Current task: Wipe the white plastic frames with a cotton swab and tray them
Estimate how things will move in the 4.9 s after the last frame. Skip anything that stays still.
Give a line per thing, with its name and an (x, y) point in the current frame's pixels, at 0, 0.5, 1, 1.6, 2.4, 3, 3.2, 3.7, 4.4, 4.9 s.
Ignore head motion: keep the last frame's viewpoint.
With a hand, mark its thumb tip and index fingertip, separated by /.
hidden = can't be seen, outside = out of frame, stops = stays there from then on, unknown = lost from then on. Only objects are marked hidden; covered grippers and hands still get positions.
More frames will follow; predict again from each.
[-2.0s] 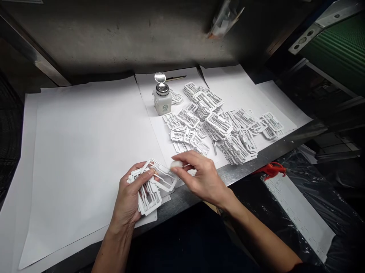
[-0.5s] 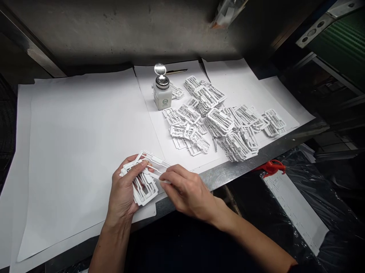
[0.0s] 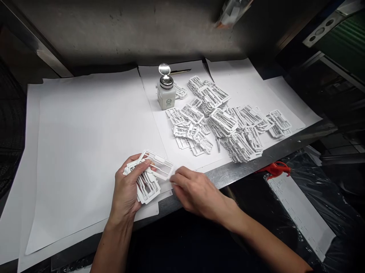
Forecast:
white cotton swab wad: (172, 180) (177, 181) (173, 187) (184, 172) (172, 151) (176, 150) (168, 153) (168, 148) (181, 179) (177, 192)
stack of white plastic frames: (148, 180) (150, 182) (154, 185) (155, 185) (156, 187) (151, 188) (150, 187) (149, 185) (155, 184) outside
left hand: (151, 161)/(147, 155) (155, 163)/(153, 156) (156, 172)/(157, 162) (157, 170)/(161, 163) (157, 174)/(161, 165) (154, 174)/(157, 165) (152, 173)/(156, 164) (150, 171)/(155, 162) (154, 169)/(157, 162) outside
right hand: (174, 185)/(170, 187) (177, 171)/(177, 179) (173, 176)/(173, 187) (181, 173)/(177, 170) (173, 153)/(168, 151) (175, 150)/(170, 149) (170, 154)/(166, 153) (168, 149)/(165, 148) (180, 182)/(177, 183) (180, 192)/(183, 186)

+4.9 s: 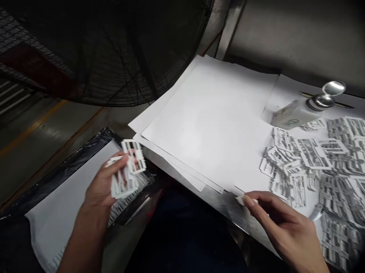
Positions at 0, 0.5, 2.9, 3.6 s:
white cotton swab wad: (241, 199) (230, 200) (224, 201) (225, 202)
stack of white plastic frames: (127, 171) (122, 169) (115, 176) (110, 179)
left hand: (133, 159)/(134, 155) (126, 157)/(125, 161) (119, 164)/(115, 169) (113, 166)/(108, 169)
right hand: (249, 203)/(249, 201) (237, 207)/(241, 206) (228, 202)/(231, 203) (230, 206)/(232, 202)

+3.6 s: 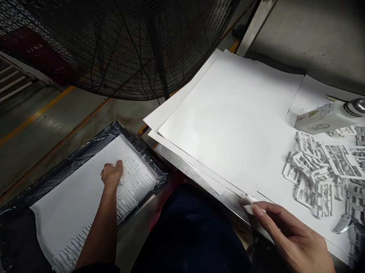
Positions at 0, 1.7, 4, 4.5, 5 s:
white cotton swab wad: (250, 206) (248, 206) hidden (249, 208) (307, 242)
stack of white plastic frames: (117, 174) hidden (106, 198) hidden hidden

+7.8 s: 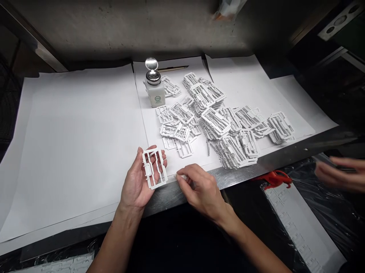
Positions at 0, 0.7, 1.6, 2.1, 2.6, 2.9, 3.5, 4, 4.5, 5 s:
white cotton swab wad: (181, 177) (174, 181) (174, 182) (175, 170) (168, 159) (169, 160) (171, 155) (177, 151) (170, 92) (149, 74)
white plastic frame: (155, 168) (157, 167) (155, 169) (158, 171) (167, 181) (165, 183) (163, 183) (161, 182) (138, 161) (160, 168)
left hand: (143, 150)/(156, 147) (144, 150)/(157, 147) (143, 151)/(155, 148) (149, 152)/(161, 150) (162, 161)/(171, 160) (159, 163)/(176, 167) (158, 163)/(173, 170) (157, 162)/(173, 167) (152, 152)/(156, 152) (170, 163)/(175, 165)
right hand: (178, 179)/(172, 178) (175, 183)/(170, 183) (171, 184)/(168, 185) (175, 173)/(171, 170) (168, 161)/(164, 159) (170, 160)/(167, 159) (171, 157)/(167, 157) (178, 152)/(175, 152) (170, 92)/(169, 92) (157, 73)/(154, 77)

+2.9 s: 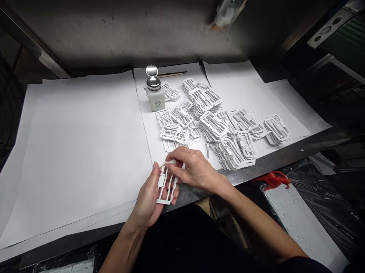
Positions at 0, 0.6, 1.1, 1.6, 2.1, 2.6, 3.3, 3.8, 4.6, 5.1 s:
white cotton swab wad: (170, 162) (172, 158) (178, 154) (171, 98) (151, 80) (152, 80) (165, 131) (169, 154) (175, 153) (154, 166)
white plastic frame: (167, 184) (165, 185) (164, 184) (143, 164) (165, 171) (138, 173) (149, 177) (149, 180) (153, 184) (155, 185)
left hand: (161, 165)/(177, 169) (160, 165)/(174, 172) (159, 165)/(174, 169) (154, 155)/(157, 155) (171, 165)/(176, 167) (142, 158)/(146, 154) (143, 160)/(165, 159) (144, 161)/(164, 163) (150, 164)/(170, 167) (151, 166)/(161, 163)
right hand: (171, 163)/(169, 161) (172, 160)/(169, 160) (179, 155)/(176, 155) (171, 97)/(170, 98) (158, 80)/(155, 83) (159, 79)/(156, 84) (164, 130)/(163, 130) (171, 155)/(168, 155) (176, 156)/(173, 151) (154, 171)/(151, 168)

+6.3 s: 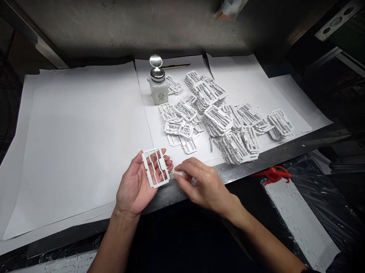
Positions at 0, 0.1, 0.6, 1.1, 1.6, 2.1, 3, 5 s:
white cotton swab wad: (177, 174) (180, 167) (188, 168) (197, 148) (200, 155) (201, 156) (183, 168) hidden
white plastic frame: (156, 167) (156, 168) (152, 167) (166, 132) (167, 130) (159, 157) (155, 165) hidden
white plastic frame: (186, 129) (186, 129) (186, 129) (186, 129) (184, 131) (181, 146) (181, 149) hidden
left hand: (145, 154)/(164, 150) (146, 155)/(164, 151) (144, 150)/(162, 150) (183, 131)/(176, 128) (182, 132)/(177, 129) (177, 155)/(169, 150) (176, 161)/(168, 155) unknown
right hand: (177, 179)/(171, 174) (181, 172)/(175, 167) (188, 167)/(187, 170) (195, 144)/(194, 147) (201, 152)/(199, 153) (201, 157)/(199, 153) (187, 169)/(180, 169) (227, 173)/(223, 172)

